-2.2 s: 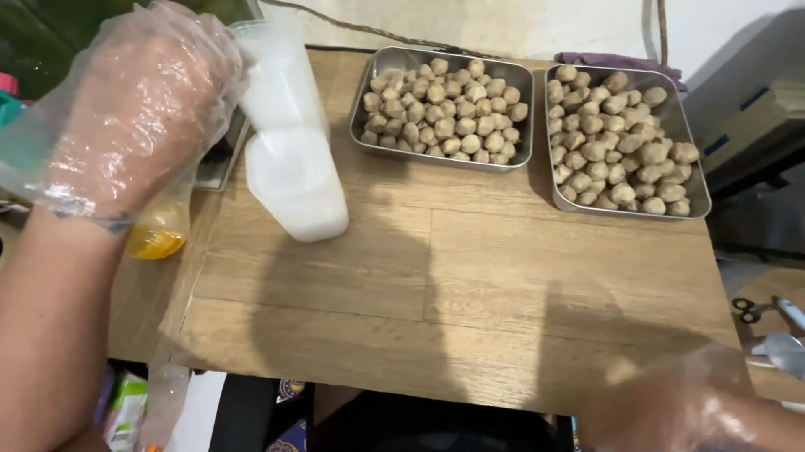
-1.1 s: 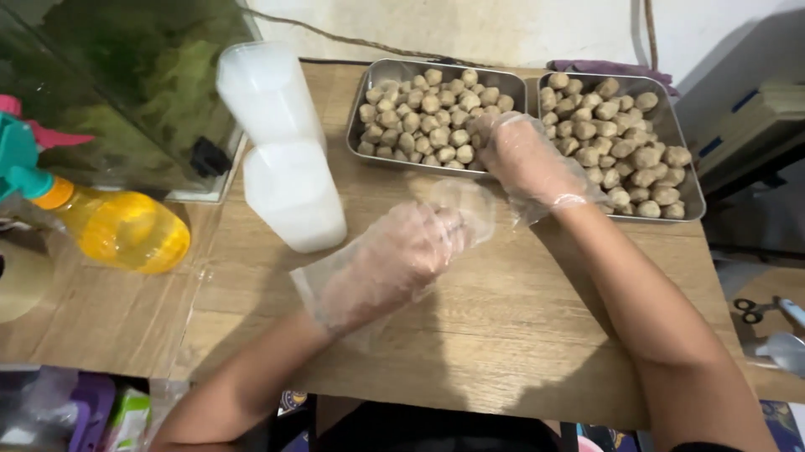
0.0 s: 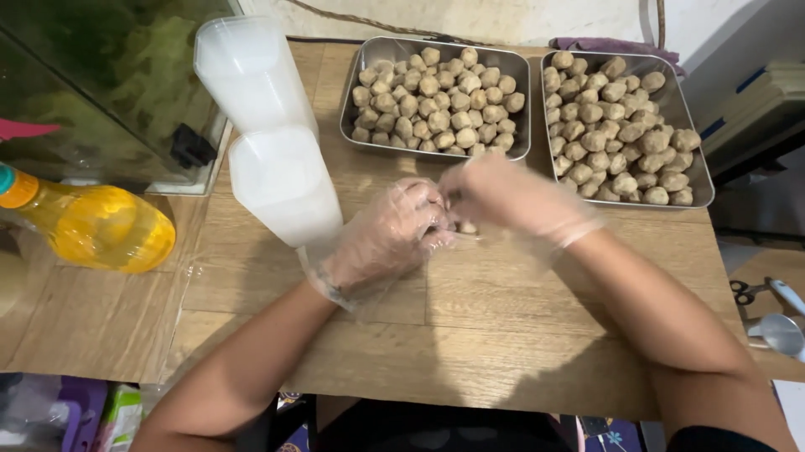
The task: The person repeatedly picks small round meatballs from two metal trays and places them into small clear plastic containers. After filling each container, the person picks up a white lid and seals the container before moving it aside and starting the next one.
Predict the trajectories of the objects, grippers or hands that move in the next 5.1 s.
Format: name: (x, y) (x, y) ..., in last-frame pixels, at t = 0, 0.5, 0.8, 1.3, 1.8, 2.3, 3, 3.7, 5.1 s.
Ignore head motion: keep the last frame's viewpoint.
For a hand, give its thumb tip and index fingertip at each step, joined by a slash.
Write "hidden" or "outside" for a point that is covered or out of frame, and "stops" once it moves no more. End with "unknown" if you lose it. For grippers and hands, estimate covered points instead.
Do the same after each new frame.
small clear plastic container: (458, 220) (458, 216) (471, 214) (467, 212) (453, 203) (458, 215) (466, 206) (466, 206) hidden
translucent white plastic lid: hidden hidden hidden hidden hidden hidden (280, 160) (467, 173) hidden
small round meatball: hidden hidden hidden (471, 134) (460, 176) (449, 221) (449, 221) hidden hidden
left hand: (451, 233)/(436, 228) (455, 241)/(446, 232) (462, 245)/(456, 232) (454, 243)/(443, 221) (451, 230)/(434, 222) (442, 240)/(447, 221) (301, 217)/(314, 116) (486, 227)/(473, 132) (344, 149)/(356, 144)
right hand: (466, 219)/(469, 217) (472, 193)/(471, 185) (461, 153)/(459, 142) (464, 149)/(453, 136) (470, 203)/(458, 197) (462, 205)/(459, 203) (504, 157)/(499, 146) (458, 236)/(424, 136) (455, 162)/(455, 155)

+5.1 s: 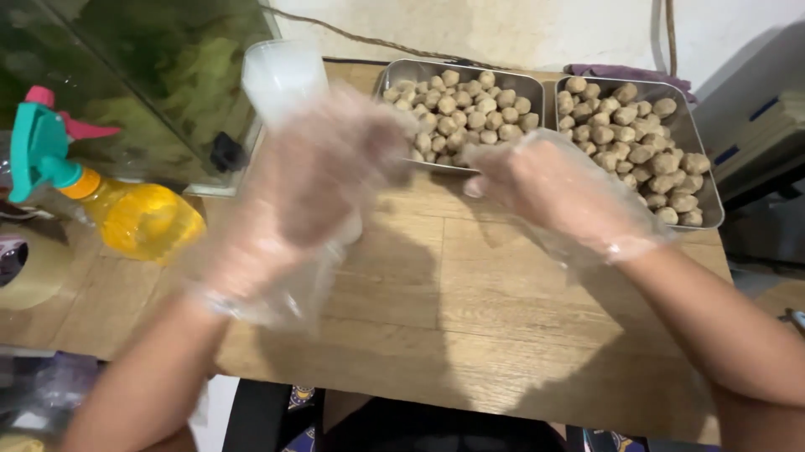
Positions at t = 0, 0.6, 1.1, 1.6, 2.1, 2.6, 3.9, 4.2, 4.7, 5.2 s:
small clear plastic container: hidden (272, 69) (502, 215) (505, 254) (501, 242) stops
small round meatball: hidden hidden hidden hidden (489, 160) (508, 168) (483, 248) stops
small round meatball: hidden hidden hidden hidden hidden hidden hidden (492, 148) (496, 195) (501, 250)
left hand: (370, 158)/(382, 154) (232, 104)/(235, 125) (443, 210)/(454, 241) (501, 284)/(494, 283) (495, 273)/(500, 269) (493, 272)/(490, 266) (491, 277)/(484, 259) (490, 263)/(477, 258) (491, 265)/(478, 261) (498, 279)/(495, 233)
right hand: (470, 173)/(470, 168) (565, 183)/(561, 162) (543, 181)/(528, 165) (481, 187)/(494, 169) (492, 191)/(490, 170) (507, 193)/(503, 170) (488, 163)/(487, 160) (498, 168)/(495, 153) (507, 242)/(507, 241) (470, 177)/(474, 169)

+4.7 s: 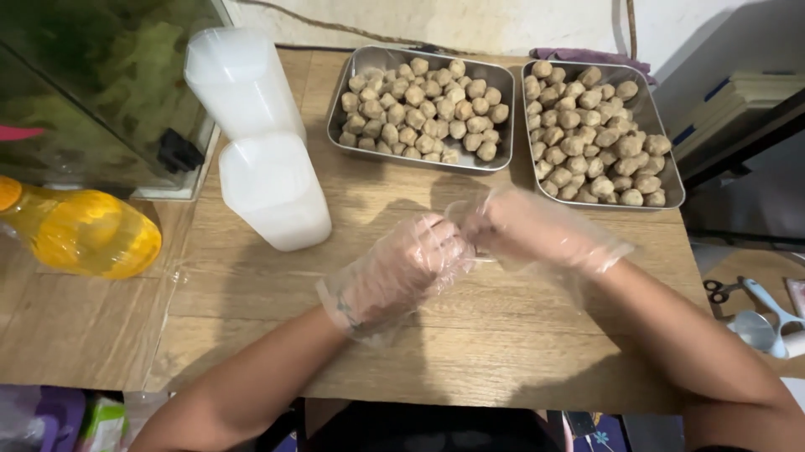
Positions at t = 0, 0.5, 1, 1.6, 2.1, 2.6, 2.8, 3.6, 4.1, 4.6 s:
translucent white plastic lid: hidden hidden hidden hidden hidden hidden hidden (274, 169) (341, 128) (471, 223)
small round meatball: (465, 188) (472, 245) (472, 245) (472, 245) (472, 245) (472, 245) (472, 245) (472, 245) (472, 245) hidden
left hand: (464, 258)/(450, 255) (471, 271)/(466, 225) (476, 274)/(458, 241) (478, 275)/(479, 239) (465, 271)/(451, 207) (482, 290)/(459, 186) (380, 201)/(384, 209) (286, 219)/(308, 133) (377, 186)/(375, 89) (436, 224)/(434, 204)
right hand: (479, 233)/(479, 233) (438, 168)/(442, 160) (493, 262)/(502, 258) (510, 165)/(516, 168) (460, 228)/(451, 215) (447, 163)/(447, 156) (447, 136)/(447, 139) (476, 154)/(473, 131) (468, 218)/(457, 109) (489, 262)/(463, 195)

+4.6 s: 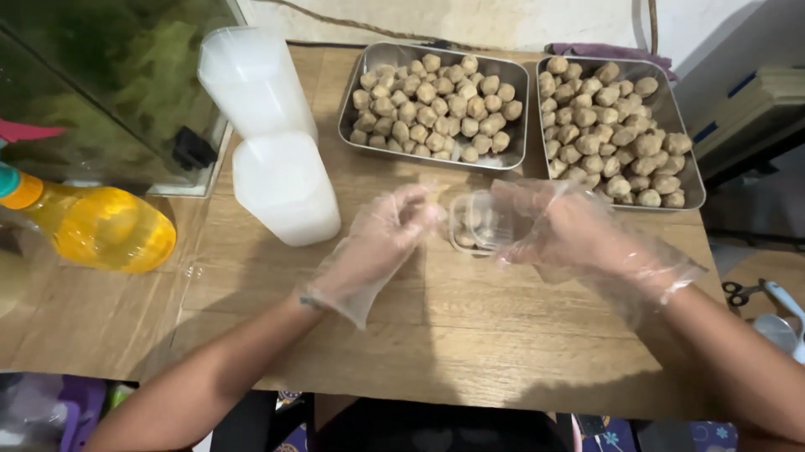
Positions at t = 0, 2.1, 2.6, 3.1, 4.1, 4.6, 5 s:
small clear plastic container: hidden (227, 21) (493, 250) (484, 232) (475, 223) (478, 227) (481, 226)
small round meatball: hidden hidden hidden (488, 88) (489, 238) stops
small round meatball: hidden hidden hidden hidden hidden (480, 231) (493, 220)
left hand: (447, 220)/(445, 199) (223, 46)/(148, 62) (482, 280)/(477, 283) (475, 261)/(463, 258) (466, 263)/(458, 236) (464, 254)/(449, 246) (464, 256)/(461, 244)
right hand: (500, 259)/(476, 190) (539, 196)/(529, 182) (491, 152)/(495, 155) (501, 104)/(500, 100) (468, 143)/(465, 142) (497, 242)/(501, 242) (496, 136)/(497, 137)

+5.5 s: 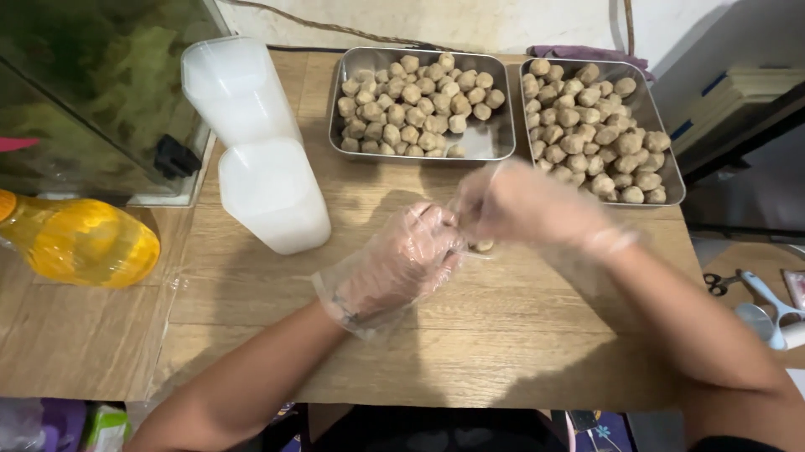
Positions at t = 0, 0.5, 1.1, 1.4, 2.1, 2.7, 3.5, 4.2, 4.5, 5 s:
small clear plastic container: (472, 230) (474, 230) (472, 229) (485, 231) (485, 231) (485, 231) (472, 233) (630, 350) hidden hidden
translucent white plastic lid: hidden hidden hidden hidden (273, 176) (455, 195) (471, 224) (628, 343) hidden hidden
small round meatball: (468, 221) (466, 237) (466, 237) (466, 237) (466, 237) hidden hidden hidden hidden hidden
left hand: (455, 253)/(443, 249) (458, 251)/(444, 250) (460, 244)/(443, 245) (467, 237)/(447, 244) (288, 223)/(300, 146) (490, 260)/(474, 171) (458, 224)/(460, 212) (432, 183)/(448, 185) (204, 71)/(186, 88) (216, 98)/(169, 130)
right hand: (487, 197)/(486, 200) (453, 167)/(453, 160) (470, 232)/(464, 232) (501, 161)/(504, 179) (509, 177)/(504, 163) (459, 257)/(444, 152) (445, 175)/(446, 185) (392, 114)/(404, 128) (470, 151)/(438, 120) (507, 178)/(494, 163)

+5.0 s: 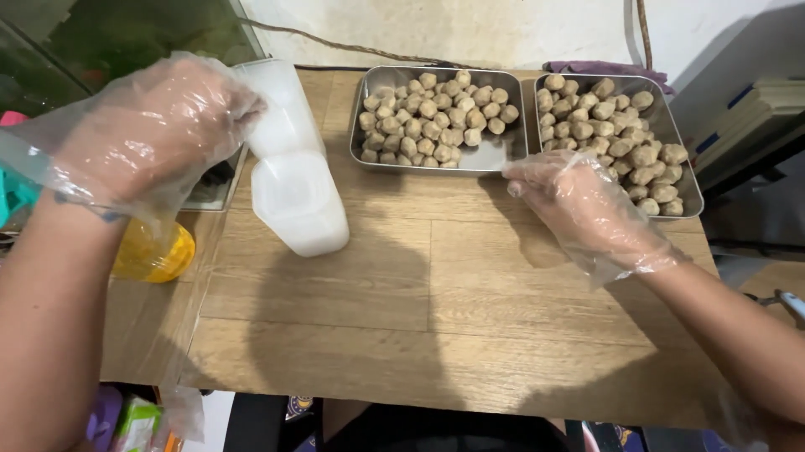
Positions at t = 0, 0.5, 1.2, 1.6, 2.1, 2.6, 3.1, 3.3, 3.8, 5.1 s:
small clear plastic container: (258, 88) (408, 123) (489, 246) (477, 235) (478, 235) (477, 235) (475, 236) (472, 239) stops
small round meatball: hidden hidden hidden (453, 140) (460, 247) stops
small round meatball: hidden hidden hidden hidden hidden (447, 132) (473, 233) stops
small round meatball: hidden hidden hidden hidden hidden hidden hidden (440, 140) (488, 223) (484, 257)
left hand: (249, 113)/(208, 141) (376, 130)/(378, 160) (483, 275)/(486, 269) (468, 268)/(462, 266) (473, 260)/(480, 254) (464, 261)/(469, 257) (470, 266)/(464, 253) (478, 285)/(468, 201) (468, 280)/(464, 210) (469, 285)/(471, 222)
right hand: (517, 188)/(504, 173) (528, 180)/(519, 167) (467, 169)/(465, 157) (448, 164)/(446, 154) (457, 177)/(461, 185) (439, 152)/(441, 147) (483, 215)/(484, 211) (439, 171)/(443, 168) (479, 220)/(476, 205) (490, 173)/(496, 168)

